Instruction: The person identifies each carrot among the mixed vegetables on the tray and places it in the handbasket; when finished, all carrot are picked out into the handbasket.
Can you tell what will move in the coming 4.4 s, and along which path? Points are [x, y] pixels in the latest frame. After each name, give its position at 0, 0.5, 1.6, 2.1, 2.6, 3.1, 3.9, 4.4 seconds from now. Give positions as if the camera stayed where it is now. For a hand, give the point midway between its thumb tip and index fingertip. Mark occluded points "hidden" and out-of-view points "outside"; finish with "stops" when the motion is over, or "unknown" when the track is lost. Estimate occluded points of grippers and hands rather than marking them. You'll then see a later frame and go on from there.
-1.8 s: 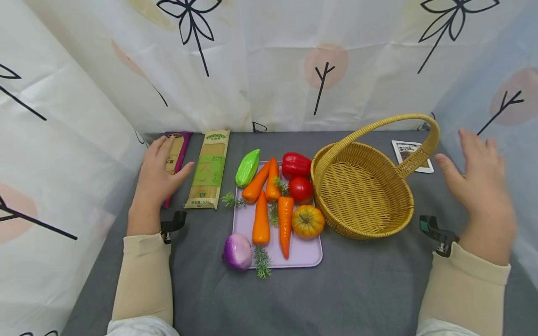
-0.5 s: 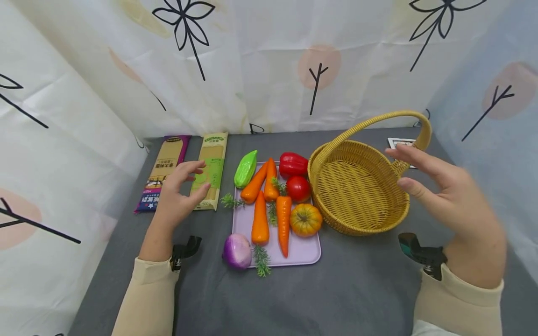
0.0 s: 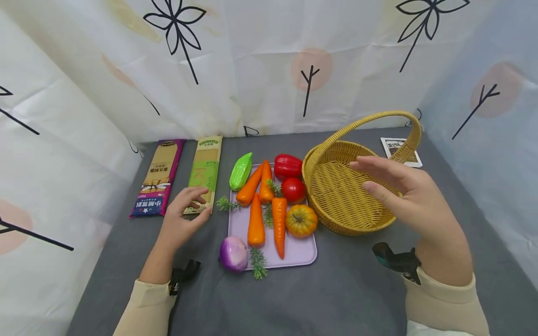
orange toy carrot: [256, 224] [256, 224] [256, 224] [254, 219] [255, 219] [251, 220] [255, 201] [282, 181]
left hand: [207, 201] [223, 215] [227, 227] stops
right hand: [359, 176] [315, 197] [252, 240] [248, 231] [252, 233] [255, 236] [270, 215] [310, 201]

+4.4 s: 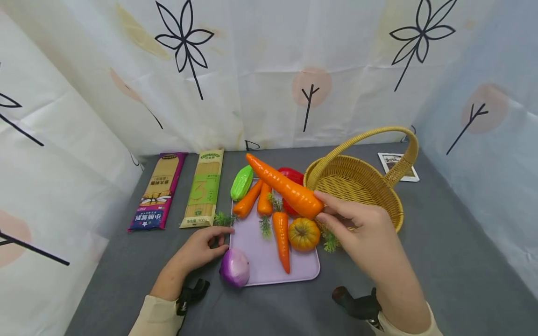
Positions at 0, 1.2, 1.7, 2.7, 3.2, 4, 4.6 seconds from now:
orange toy carrot: [288, 189] [393, 189] [351, 189] [336, 199] [328, 210] stops
right hand: [315, 208] [425, 204] [372, 196] [348, 207] [339, 224] [350, 199] [322, 218]

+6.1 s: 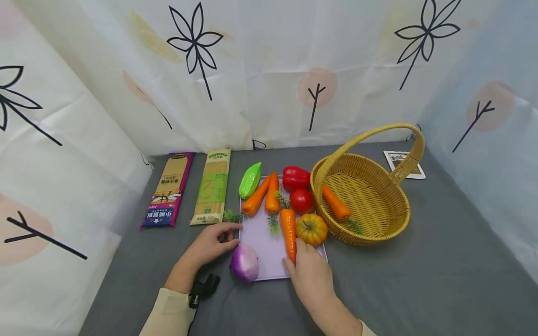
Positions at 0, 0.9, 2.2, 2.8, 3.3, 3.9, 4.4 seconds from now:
orange toy carrot: [289, 234] [294, 225] [350, 208] [380, 206] [369, 201] [352, 192] [344, 194]
right hand: [289, 254] [302, 239] [379, 231] [406, 229] [391, 219] [370, 200] [360, 205]

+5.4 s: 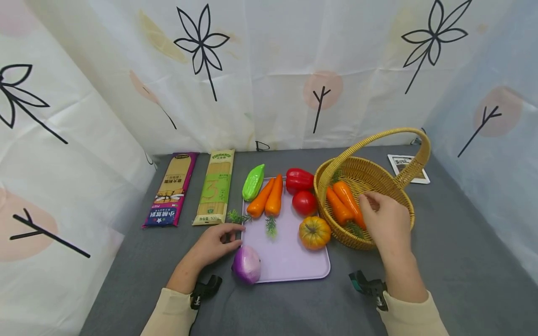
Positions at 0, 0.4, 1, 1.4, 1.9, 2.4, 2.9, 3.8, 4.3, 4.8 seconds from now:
orange toy carrot: [274, 197] [274, 197] [274, 197] [274, 197] [274, 197] [274, 195] [272, 193] [276, 182] [284, 162] [328, 151]
right hand: [364, 195] [360, 184] [317, 181] [279, 190] [265, 199] [266, 206] [268, 207] [282, 190] [306, 181] [362, 170]

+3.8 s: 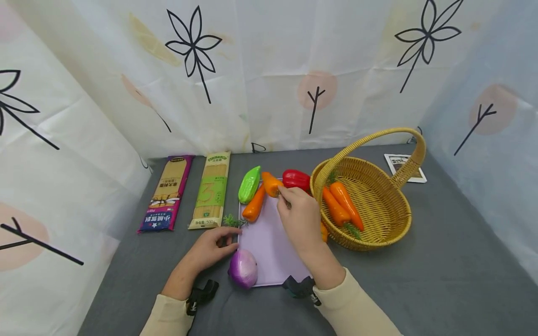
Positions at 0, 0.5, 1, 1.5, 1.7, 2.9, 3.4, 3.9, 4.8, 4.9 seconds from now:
orange toy carrot: [271, 184] [278, 164] [321, 152] [375, 150] [395, 153] [377, 171] [365, 181] [359, 191] [354, 194] [354, 194]
right hand: [277, 192] [300, 183] [356, 171] [420, 174] [439, 176] [410, 183] [387, 190] [377, 201] [372, 179] [371, 174]

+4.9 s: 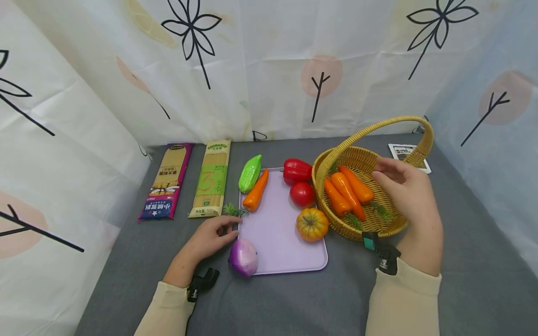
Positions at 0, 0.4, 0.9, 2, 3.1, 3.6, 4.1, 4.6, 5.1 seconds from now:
orange toy carrot: [256, 191] [256, 191] [256, 191] [258, 190] [261, 188] [253, 174] [281, 161] [335, 151] [383, 149]
right hand: [376, 166] [354, 159] [294, 172] [254, 195] [256, 198] [259, 180] [294, 170] [350, 157] [397, 154]

